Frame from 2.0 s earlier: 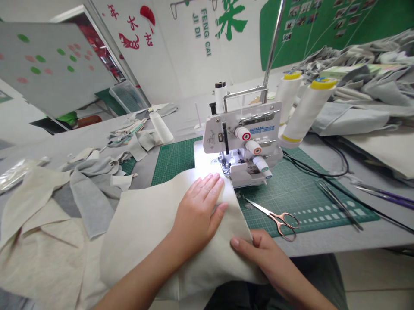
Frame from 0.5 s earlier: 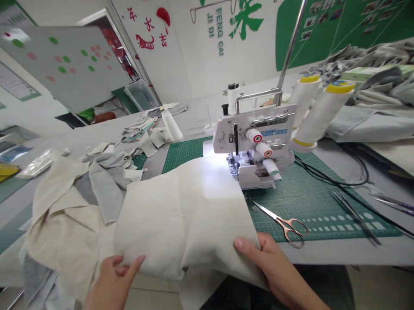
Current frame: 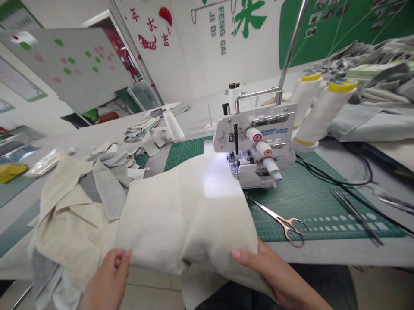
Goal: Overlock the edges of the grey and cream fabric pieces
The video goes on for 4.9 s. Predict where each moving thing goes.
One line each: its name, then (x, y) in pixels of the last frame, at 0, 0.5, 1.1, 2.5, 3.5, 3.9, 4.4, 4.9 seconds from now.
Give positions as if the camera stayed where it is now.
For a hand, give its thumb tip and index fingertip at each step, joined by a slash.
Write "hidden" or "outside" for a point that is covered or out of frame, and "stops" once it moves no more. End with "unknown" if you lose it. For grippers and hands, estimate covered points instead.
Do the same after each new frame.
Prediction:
cream fabric piece: (188, 220) (174, 217) (170, 220) (178, 221) (176, 223) stops
left hand: (127, 252)/(124, 260) (113, 201)/(93, 194) (233, 224)/(230, 195) (244, 248)/(237, 211) (245, 219)/(227, 187) (243, 212)/(226, 181) (244, 205)/(226, 176) (245, 238)/(231, 197)
right hand: (234, 251)/(220, 231) (216, 263)/(200, 244) (220, 255)/(211, 246) (230, 267)/(222, 266) (228, 259)/(217, 245) (234, 265)/(214, 254) (234, 257)/(225, 267) (235, 246)/(230, 256)

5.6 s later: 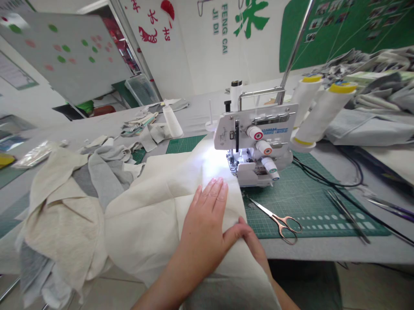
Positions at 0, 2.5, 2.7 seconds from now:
left hand: (244, 221)/(228, 186) (104, 254)/(91, 226) (110, 238)/(95, 215)
right hand: (239, 227)/(222, 218) (220, 238)/(207, 228) (221, 236)/(209, 228)

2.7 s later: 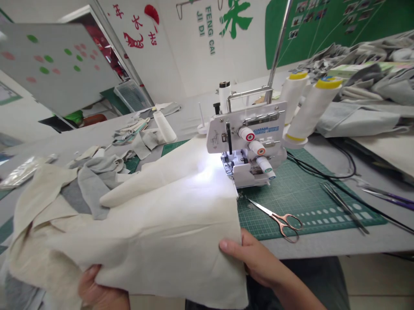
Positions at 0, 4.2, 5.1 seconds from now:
cream fabric piece: (167, 226) (179, 197) (166, 198)
left hand: (105, 258)/(86, 234) (218, 250)/(229, 256) (219, 196)/(226, 183)
right hand: (222, 245)/(209, 236) (237, 213)/(245, 234) (242, 237)/(231, 237)

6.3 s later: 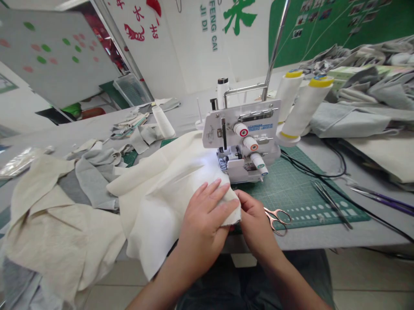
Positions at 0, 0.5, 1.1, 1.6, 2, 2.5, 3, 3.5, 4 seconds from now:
left hand: (223, 212)/(239, 204) (209, 222)/(230, 199) (209, 226)/(230, 198) (212, 225)/(232, 198) (212, 224)/(232, 198) (215, 215)/(231, 192) (225, 228)/(231, 202) (225, 217)/(230, 193) (220, 206)/(227, 186)
right hand: (224, 198)/(225, 206) (227, 208)/(220, 220) (220, 213)/(216, 223) (221, 211)/(215, 219) (221, 211)/(219, 223) (223, 207)/(224, 224) (224, 202)/(222, 218) (227, 201)/(223, 213) (232, 206)/(224, 192)

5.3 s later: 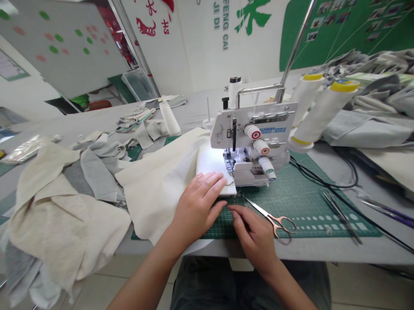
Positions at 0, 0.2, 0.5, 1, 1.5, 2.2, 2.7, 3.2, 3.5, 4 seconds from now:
cream fabric piece: (166, 179) (166, 179) (167, 179) (166, 180) (165, 179) (165, 193) (164, 200) (166, 203) stops
left hand: (223, 200)/(228, 181) (223, 197)/(228, 178) (226, 197)/(228, 175) (227, 193)/(228, 170) (230, 192)/(228, 171) (211, 171)/(226, 173) (212, 177)/(226, 173) stops
right hand: (234, 214)/(226, 210) (233, 214)/(225, 210) (233, 214)/(225, 210) (234, 213)/(225, 210) (233, 213)/(225, 211) (184, 211)/(188, 185) (187, 223)/(190, 191) (189, 230)/(191, 194) (189, 231)/(191, 194) (188, 227)/(190, 192)

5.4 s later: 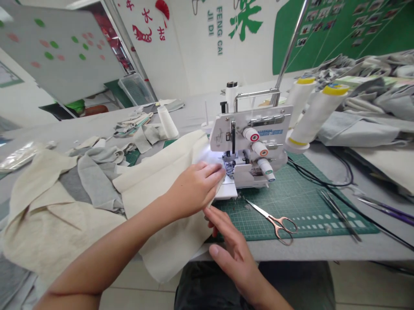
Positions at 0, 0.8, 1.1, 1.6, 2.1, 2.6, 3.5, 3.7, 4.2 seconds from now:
cream fabric piece: (165, 189) (178, 209) (179, 209) (177, 218) (175, 218) (174, 217) (171, 191) (171, 190) (169, 197)
left hand: (218, 185)/(227, 176) (222, 109)/(237, 119) (225, 113)/(232, 120) (219, 166)/(219, 168) (218, 182)/(230, 177) (217, 184)/(231, 177) (223, 195)/(233, 177) (224, 197)/(234, 182) (230, 203)/(230, 179)
right hand: (210, 246)/(205, 210) (208, 218)/(203, 208) (205, 213)/(196, 202) (211, 212)/(207, 208) (213, 216)/(207, 216) (215, 218)/(209, 219) (228, 225)/(222, 226) (227, 225)/(222, 229) (232, 219)/(228, 226)

